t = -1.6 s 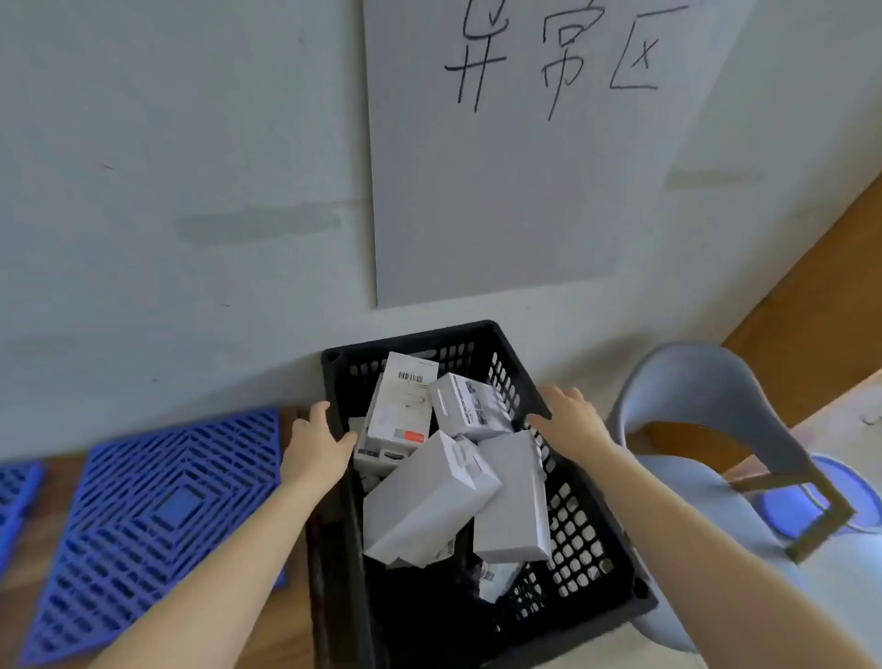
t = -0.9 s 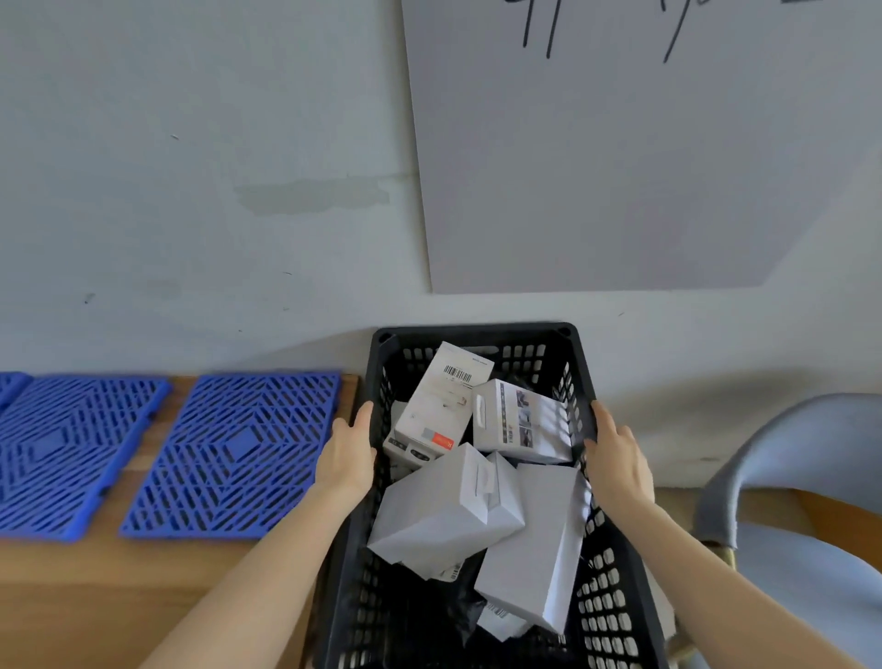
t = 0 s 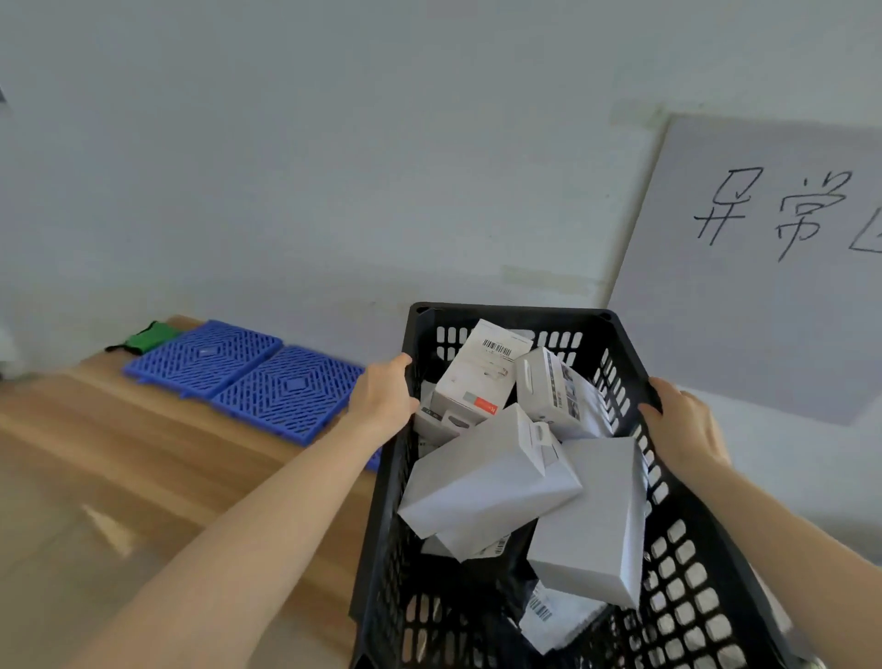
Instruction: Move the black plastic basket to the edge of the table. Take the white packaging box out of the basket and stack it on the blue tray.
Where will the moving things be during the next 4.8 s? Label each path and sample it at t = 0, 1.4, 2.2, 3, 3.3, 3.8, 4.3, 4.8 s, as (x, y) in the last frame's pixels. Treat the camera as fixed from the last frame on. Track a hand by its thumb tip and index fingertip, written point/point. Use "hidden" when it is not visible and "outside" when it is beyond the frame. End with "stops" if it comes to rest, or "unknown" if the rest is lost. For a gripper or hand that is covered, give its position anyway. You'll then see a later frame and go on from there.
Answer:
black plastic basket: (537, 517) (230, 465) (242, 449) (236, 443) stops
white printed product box: (561, 396) (561, 396) (561, 396) (561, 396) (213, 396) (227, 403) (262, 366) (192, 337)
left hand: (413, 397)/(407, 353) (45, 491)/outside (65, 460)/(21, 451) (57, 395)/(51, 372) (138, 387)/(144, 346) (154, 384)/(173, 351) (122, 344)/(111, 282) (36, 309)/(10, 241)
right hand: (649, 403)/(648, 386) (239, 348)/(230, 334) (249, 342)/(240, 325) (193, 359)/(193, 339) (156, 392)/(175, 348) (162, 397)/(176, 354) (133, 305)/(148, 277) (36, 240)/(74, 231)

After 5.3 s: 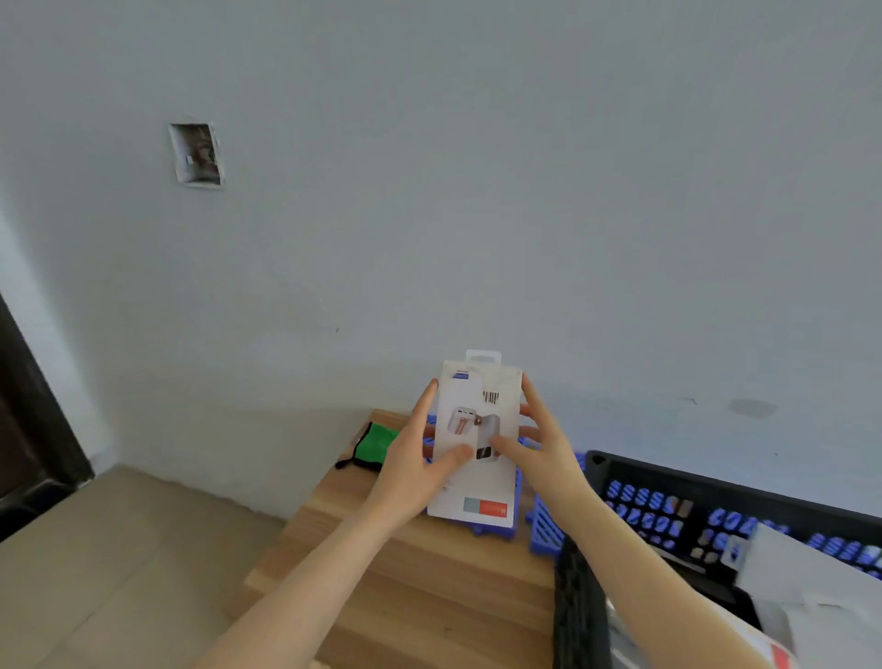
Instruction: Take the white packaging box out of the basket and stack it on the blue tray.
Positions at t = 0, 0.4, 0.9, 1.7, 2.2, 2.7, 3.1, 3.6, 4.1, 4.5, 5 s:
white printed product box: (475, 441) (400, 417) (420, 427) (433, 434) (426, 421) (425, 439) stops
white printed product box with barcode: (730, 641) (730, 641) (730, 641) (730, 641) (730, 641) (730, 641) (730, 641) (684, 641) (692, 559) (622, 459) (485, 362)
left hand: (471, 443)/(433, 379) (393, 417)/(377, 387) (417, 451)/(413, 402) (424, 451)/(427, 413) (420, 434)/(418, 406) (483, 393)/(484, 385) (625, 466)/(627, 454) (664, 661)/(710, 598) (668, 589)/(687, 511) (612, 467)/(611, 431) (472, 358)/(483, 359)
right hand: (491, 429)/(522, 371) (414, 420)/(427, 392) (431, 432)/(440, 416) (441, 441)/(455, 431) (448, 422)/(463, 414) (513, 385)/(516, 380) (664, 465)/(659, 451) (708, 624)/(721, 588) (778, 563)/(791, 550) (673, 446)/(664, 443) (491, 366)/(513, 352)

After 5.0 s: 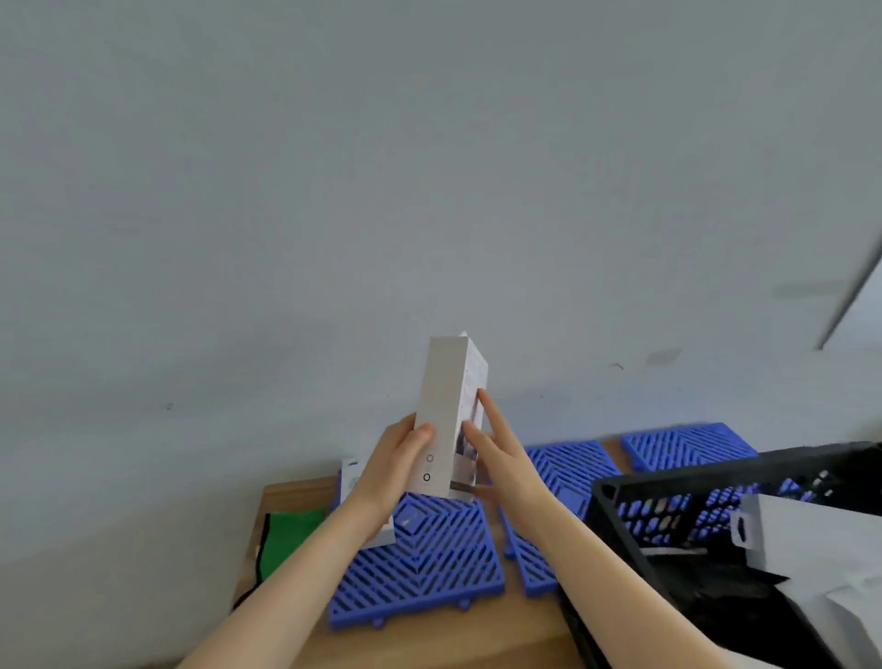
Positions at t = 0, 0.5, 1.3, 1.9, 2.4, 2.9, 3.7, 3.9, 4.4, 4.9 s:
white printed product box with barcode: (449, 417) (351, 439) (354, 480) (343, 477) (356, 501) stops
white printed product box with barcode: (751, 661) (751, 661) (751, 661) (751, 661) (751, 661) outside (808, 575) (802, 528) (561, 433) (374, 426)
left hand: (436, 421)/(444, 412) (340, 446)/(324, 416) (348, 500)/(333, 462) (346, 467)/(339, 441) (566, 478)/(571, 458) outside/(805, 639) outside/(799, 506) outside/(775, 464) (552, 427)/(550, 406) (357, 423)/(343, 395)
right hand: (463, 423)/(478, 389) (353, 456)/(374, 425) (361, 495)/(377, 461) (370, 464)/(391, 437) (590, 462)/(577, 455) (872, 658)/(836, 626) outside outside/(840, 496) (589, 450)/(596, 401) (378, 453)/(390, 412)

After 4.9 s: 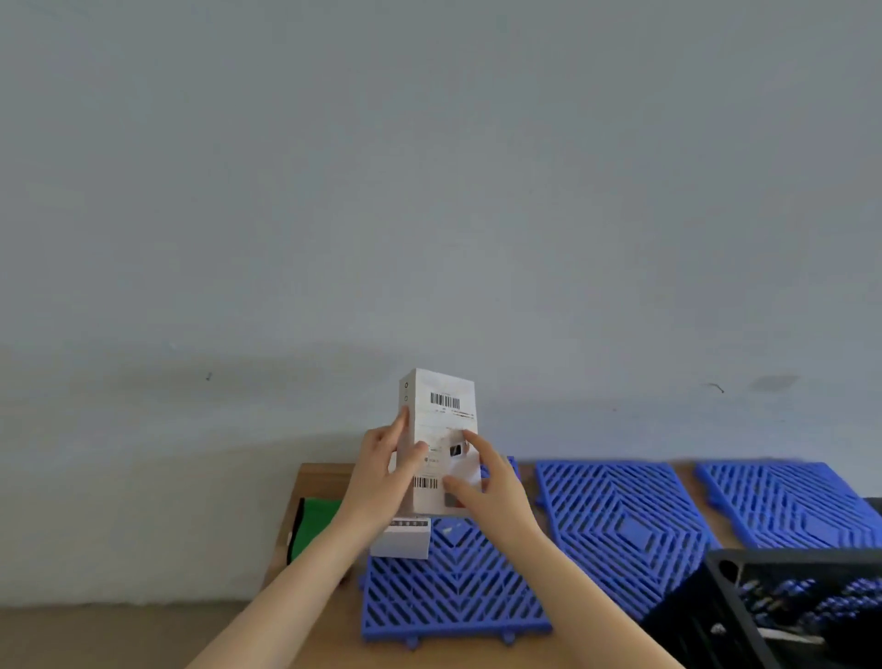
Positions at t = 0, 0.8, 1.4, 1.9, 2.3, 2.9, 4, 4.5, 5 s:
white printed product box with barcode: (440, 441) (400, 465) (402, 466) stops
plain white box: outside outside outside outside outside outside outside outside (880, 558)
left hand: (422, 438)/(406, 400) (379, 466)/(377, 443) (383, 461)/(379, 458) (383, 467)/(392, 464) (384, 467)/(378, 464) (524, 475)/(528, 459) outside outside (835, 588)/(782, 501)
right hand: (443, 478)/(459, 428) (412, 485)/(433, 458) (421, 477)/(417, 475) (418, 482)/(428, 474) (419, 481)/(433, 475) (599, 510)/(581, 509) outside outside outside

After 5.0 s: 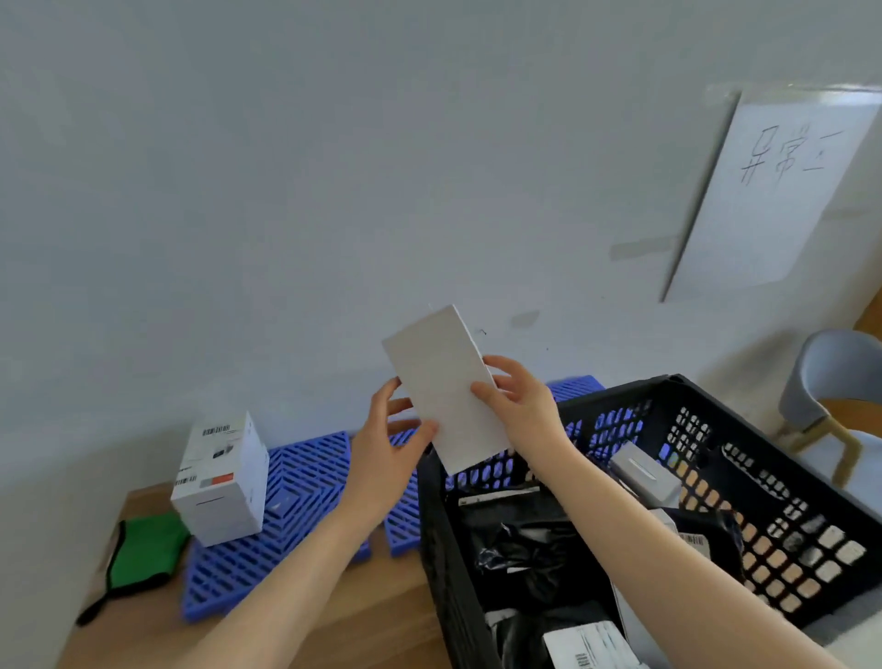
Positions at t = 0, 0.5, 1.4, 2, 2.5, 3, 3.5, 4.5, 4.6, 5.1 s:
plain white box: (445, 392) (391, 354) (399, 441) (396, 438) (402, 433) stops
plain white box: (641, 607) (641, 607) (641, 607) (641, 607) (641, 607) (641, 607) (617, 583) (618, 440) (612, 422) (552, 366)
left hand: (433, 420)/(403, 375) (387, 378)/(360, 346) (391, 449)/(372, 427) (388, 445)/(369, 424) (392, 389)/(388, 372) (512, 390)/(512, 371) (643, 544)/(626, 494) (657, 459)/(648, 400) (651, 450)/(642, 394) (586, 414)/(549, 329)
right hand: (476, 380)/(482, 359) (413, 355)/(418, 341) (411, 444)/(418, 425) (405, 436)/(414, 411) (433, 378)/(434, 371) (569, 387)/(560, 382) (665, 522)/(648, 487) (701, 394)/(677, 410) (692, 385)/(663, 404) (603, 359)/(597, 341)

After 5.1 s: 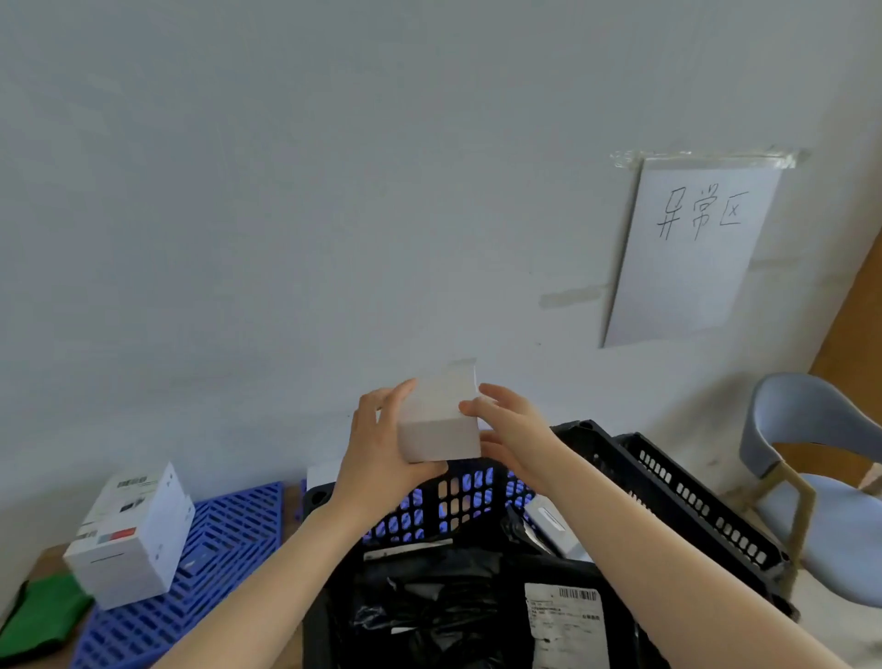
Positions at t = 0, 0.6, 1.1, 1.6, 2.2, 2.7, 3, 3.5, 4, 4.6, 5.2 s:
plain white box: (440, 414) (317, 377) (319, 442) (326, 482) (327, 478) (318, 471) (326, 466) stops
plain white box: (555, 527) (555, 527) (555, 527) (555, 527) (555, 527) (555, 527) (555, 527) (555, 527) (551, 528) (548, 516) (536, 438)
left hand: (448, 463)/(414, 378) (308, 410)/(279, 364) (307, 467)/(281, 424) (317, 496)/(291, 463) (327, 497)/(294, 461) (308, 487)/(291, 459) (299, 432)/(300, 418) (468, 456)/(469, 437) (549, 531)/(548, 480) (543, 526)/(541, 476) (555, 498)/(543, 422)
right hand: (462, 408)/(472, 390) (326, 389)/(331, 360) (322, 451)/(327, 421) (330, 489)/(338, 449) (335, 488)/(344, 450) (337, 464)/(341, 430) (350, 420)/(345, 416) (516, 439)/(505, 435) (561, 531)/(571, 494) (561, 527)/(570, 501) (544, 414)/(564, 415)

